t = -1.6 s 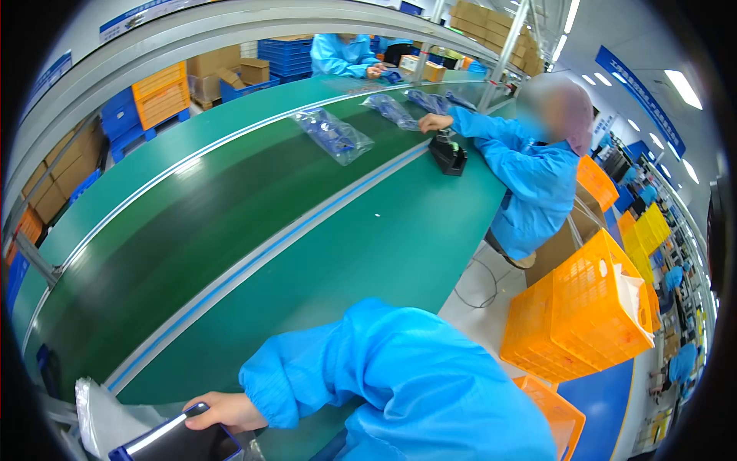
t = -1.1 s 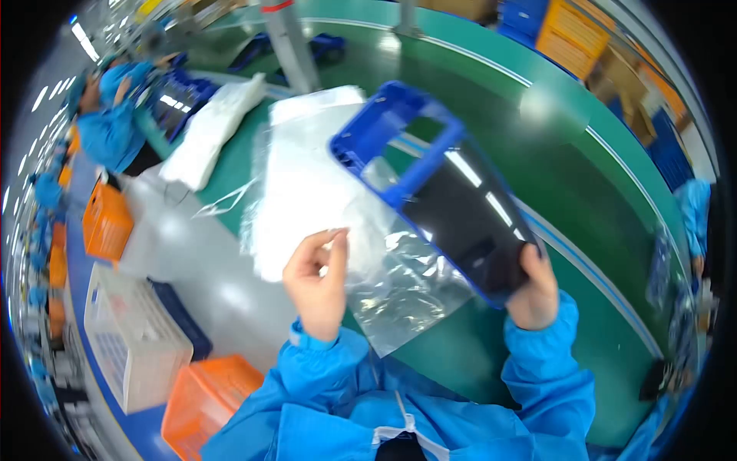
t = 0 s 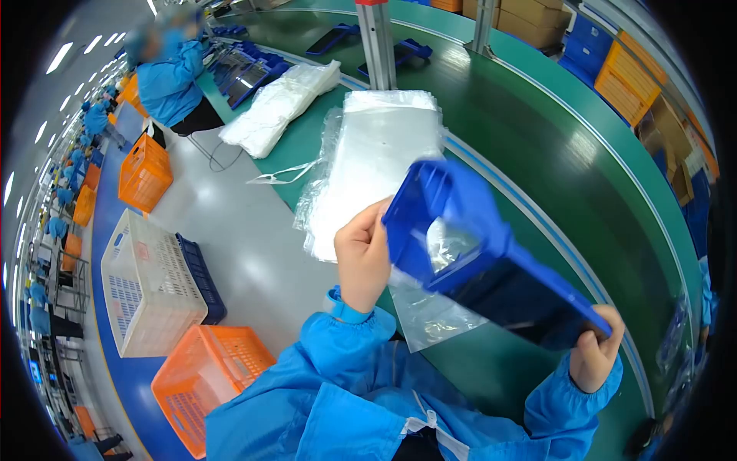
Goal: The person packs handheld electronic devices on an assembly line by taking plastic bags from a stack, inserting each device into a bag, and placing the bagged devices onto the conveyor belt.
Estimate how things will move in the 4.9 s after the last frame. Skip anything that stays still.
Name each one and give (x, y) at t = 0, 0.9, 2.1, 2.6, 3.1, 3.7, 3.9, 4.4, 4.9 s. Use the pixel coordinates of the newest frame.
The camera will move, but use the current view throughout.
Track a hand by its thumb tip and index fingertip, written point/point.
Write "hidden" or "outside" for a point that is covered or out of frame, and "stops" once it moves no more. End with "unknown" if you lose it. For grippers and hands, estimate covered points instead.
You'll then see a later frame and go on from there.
blue handheld device with black screen: (489, 263) (466, 254) (454, 246) (423, 271) (448, 252) (448, 245) (434, 250) (486, 249) (502, 249)
clear plastic bag: (432, 248) (368, 188) (387, 184) (336, 210) (390, 210) (423, 221) (417, 231) (489, 263) (503, 263)
left hand: (386, 207)/(400, 199) (414, 232)/(415, 202) (440, 262)/(443, 240) (406, 249)/(402, 229) (436, 269)/(439, 254) (466, 297)/(470, 287) (481, 299)/(487, 289) (528, 393)/(528, 389) (523, 400)/(536, 389)
right hand: (581, 338)/(588, 306) (534, 311)/(539, 288) (521, 308)/(521, 286) (486, 333)/(494, 310) (513, 310)/(512, 288) (512, 307)/(506, 283) (496, 315)/(498, 293) (514, 314)/(526, 288) (518, 313)/(535, 282)

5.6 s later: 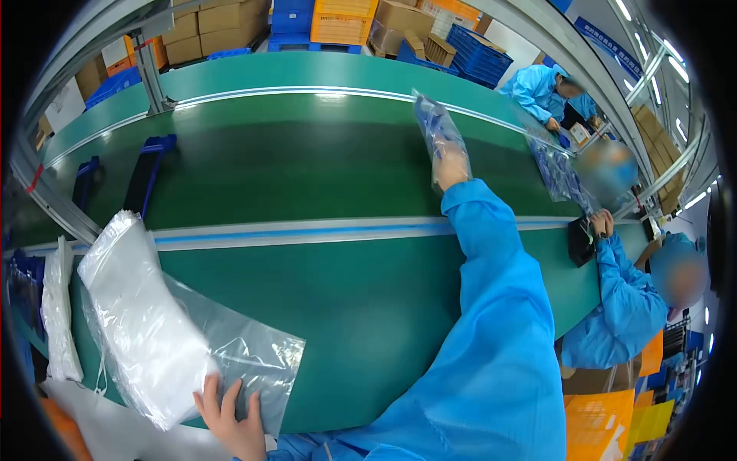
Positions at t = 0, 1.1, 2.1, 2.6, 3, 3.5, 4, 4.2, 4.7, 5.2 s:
blue handheld device with black screen: (439, 133) (486, 166) stops
blue handheld device with black screen: (147, 175) (147, 175) (147, 175) (147, 175) (147, 175) (213, 162) (225, 174) (215, 247) (224, 317) (217, 296)
clear plastic bag: (439, 136) (488, 168) stops
clear plastic bag: (244, 357) (228, 379) (225, 367) (162, 405) (125, 426) (92, 426) (140, 388) (151, 380) (142, 363) (103, 332)
left hand: (248, 399)/(233, 385) (207, 406)/(203, 404) (229, 396)/(221, 387) unknown
right hand: (438, 154)/(432, 140) (244, 406)/(220, 370) (233, 404)/(237, 383) unknown

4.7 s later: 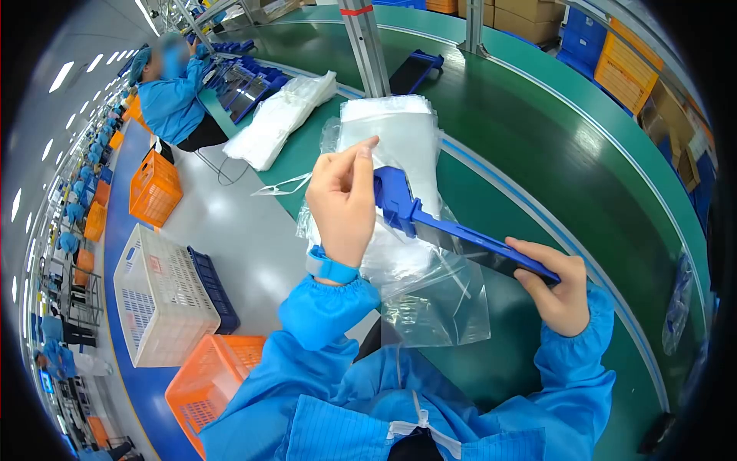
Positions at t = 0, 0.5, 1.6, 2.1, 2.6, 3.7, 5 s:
blue handheld device with black screen: (461, 230) (465, 216) (438, 210) (422, 217) (451, 227) (650, 239) (612, 243)
clear plastic bag: (397, 196) (408, 147) (399, 167) (390, 179) (453, 226) (650, 239) (612, 245)
clear plastic bag: (438, 300) (438, 300) (438, 300) (438, 300) (438, 300) (446, 281) (433, 272)
left hand: (366, 152)/(371, 139) (414, 192)/(416, 182) (485, 242)/(484, 227) (483, 251)/(480, 239) (536, 345)/(541, 340) (435, 303)/(436, 294) (436, 313)/(429, 273)
right hand: (525, 274)/(513, 241) (512, 262)/(517, 227) (495, 277)/(503, 248) (484, 286)/(491, 256) (505, 255)/(490, 248) (638, 252)/(644, 236) (435, 299)/(431, 300)

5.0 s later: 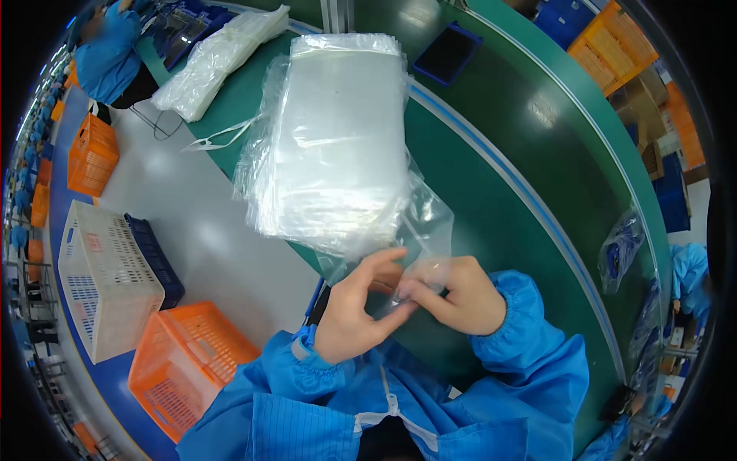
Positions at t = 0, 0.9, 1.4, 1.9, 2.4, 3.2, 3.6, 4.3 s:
blue handheld device with black screen: (447, 53) (465, 55) (488, 55) (368, 132) (287, 263) (284, 239) (252, 263) (316, 224)
clear plastic bag: (397, 242) (206, 203) (121, 263) (136, 215) (130, 275) (168, 248) (207, 261) (298, 227)
left hand: (412, 303)/(401, 253) (263, 229)/(264, 226) (119, 225)/(126, 226) (133, 203)/(125, 187) (185, 237)/(173, 225) (272, 252)/(255, 246) (413, 325)/(407, 314) (478, 381)/(460, 363)
right hand: (411, 287)/(404, 286) (461, 73)/(478, 75) (525, 91)/(529, 72) (564, 181)/(538, 142) (447, 266)/(440, 221) (433, 272)/(434, 234) (398, 276)/(391, 240) (441, 243)/(440, 196)

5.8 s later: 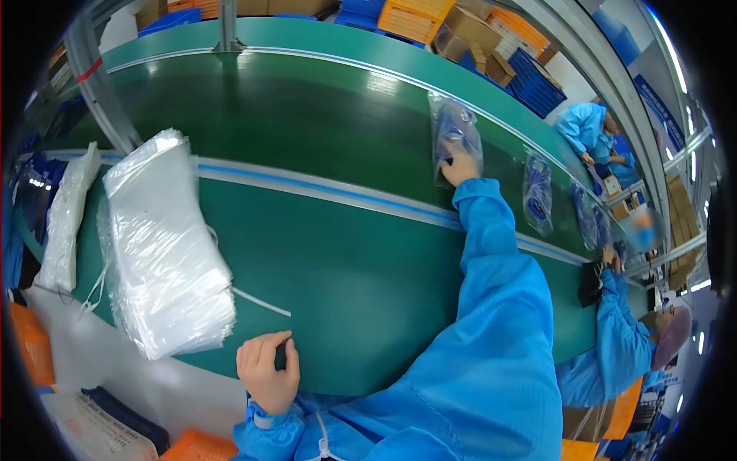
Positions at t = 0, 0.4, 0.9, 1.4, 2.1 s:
right hand: (443, 160)/(441, 139) (446, 178)/(443, 171) (270, 388)/outside (304, 287)/(367, 36) (226, 229)/(196, 165)

